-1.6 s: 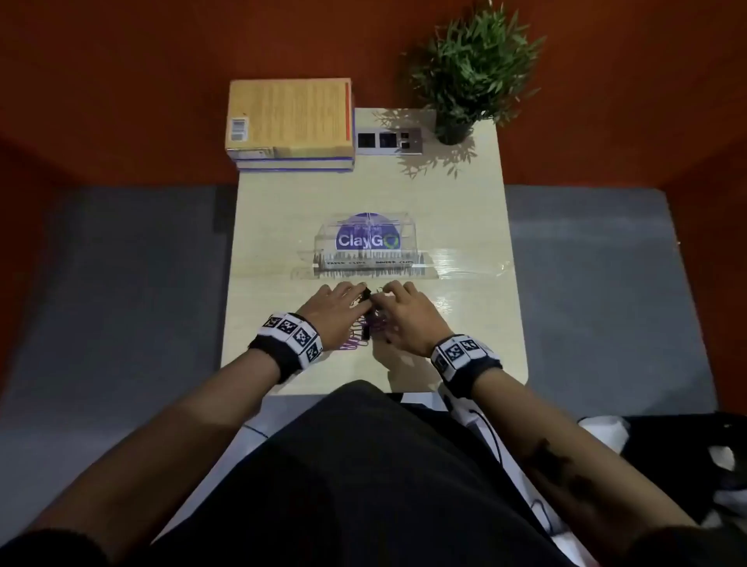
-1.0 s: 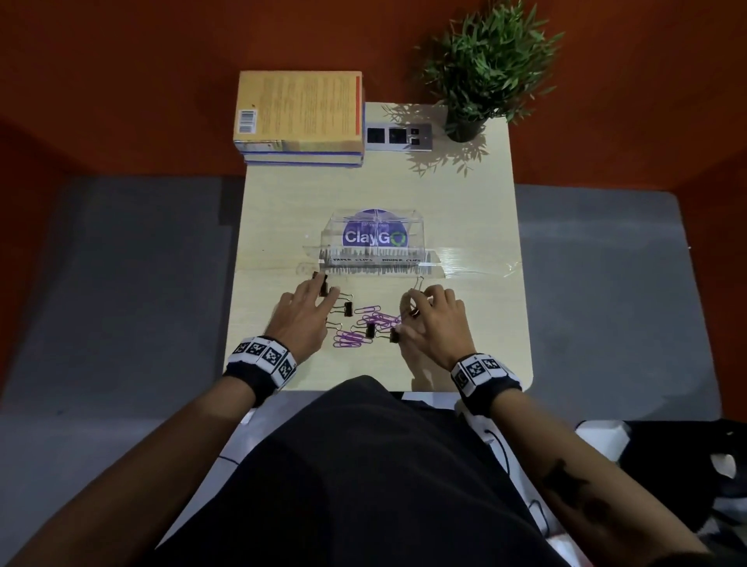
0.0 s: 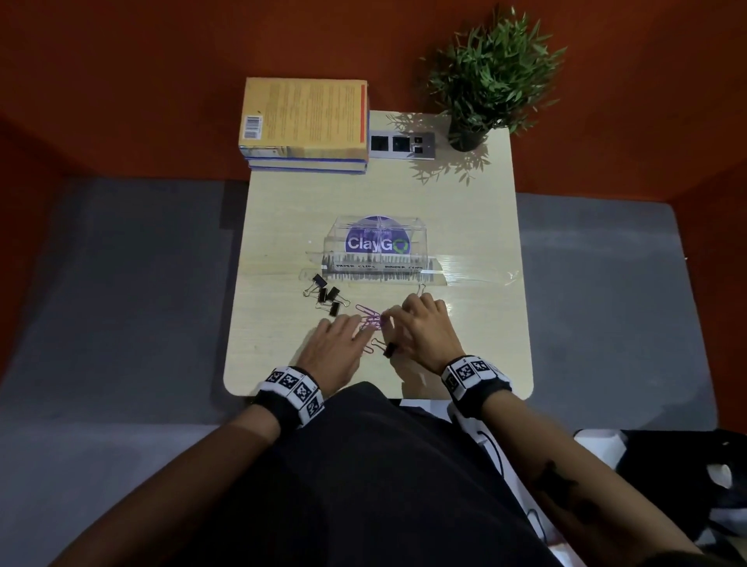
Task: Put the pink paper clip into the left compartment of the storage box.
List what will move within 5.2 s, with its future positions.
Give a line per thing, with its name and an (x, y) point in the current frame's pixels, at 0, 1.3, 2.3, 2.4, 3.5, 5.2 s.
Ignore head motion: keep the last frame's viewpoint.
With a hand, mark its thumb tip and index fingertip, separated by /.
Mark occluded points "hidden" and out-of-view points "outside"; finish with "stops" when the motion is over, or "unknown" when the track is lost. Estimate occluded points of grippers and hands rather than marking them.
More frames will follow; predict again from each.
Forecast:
bunch of pink paper clips: (370, 320) (375, 288) (356, 251) stops
left hand: (354, 359)/(369, 328) (353, 286)/(359, 281) (356, 333)/(361, 308) (357, 330)/(362, 308) (353, 312)/(354, 314) (365, 286)/(361, 294)
right hand: (396, 341)/(390, 318) (407, 304)/(403, 306) (401, 328)/(397, 319) (403, 337)/(394, 322) (388, 311)/(390, 308) (485, 455)/(484, 467)

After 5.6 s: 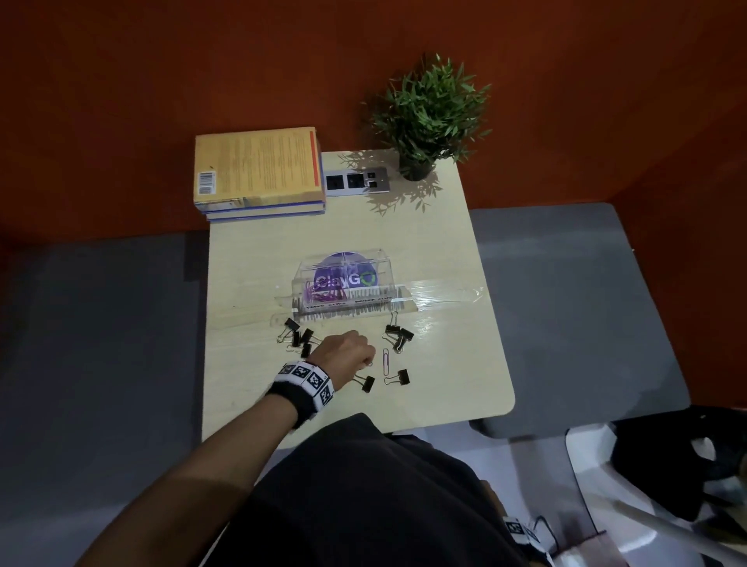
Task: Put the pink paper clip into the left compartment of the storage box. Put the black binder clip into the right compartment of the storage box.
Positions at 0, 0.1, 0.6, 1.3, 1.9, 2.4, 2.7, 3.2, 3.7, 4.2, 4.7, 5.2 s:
black binder clip: (368, 383) (368, 383) (368, 383) (368, 383) (368, 383) (368, 383) (368, 383) (368, 383) (368, 383) (368, 383) (368, 383) (362, 362)
black binder clip: (403, 376) (403, 376) (403, 376) (403, 376) (403, 376) (395, 372) (391, 370) (385, 362) (379, 353) stops
bunch of black binder clips: (398, 337) (398, 337) (398, 337) (398, 337) (398, 337) (369, 336) (373, 341) (367, 335) (381, 326) (396, 274) (375, 279) (375, 279)
bunch of black binder clips: (300, 337) (300, 337) (300, 337) (303, 341) (305, 345) (344, 349) (348, 352) (352, 339) (355, 331) (372, 274) (360, 290) (360, 290)

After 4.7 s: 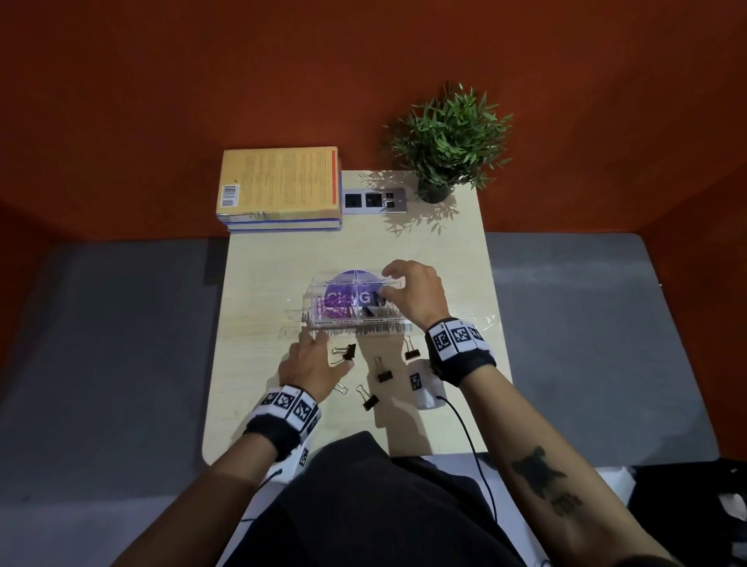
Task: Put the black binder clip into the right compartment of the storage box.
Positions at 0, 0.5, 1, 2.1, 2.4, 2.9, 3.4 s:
black binder clip: (370, 402) (367, 382) hidden hidden hidden hidden hidden
left hand: (350, 361)/(329, 340) (371, 388)/(361, 343) (351, 376)/(357, 364) (354, 317)/(366, 321) (354, 360)/(357, 332) (347, 392)/(352, 382) (378, 310)/(384, 296)
right hand: (384, 289)/(385, 278) (382, 391)/(383, 353) (372, 359)/(375, 361) (385, 298)/(387, 293) (403, 315)/(399, 319) (371, 371)/(376, 371) (390, 349)/(397, 342)

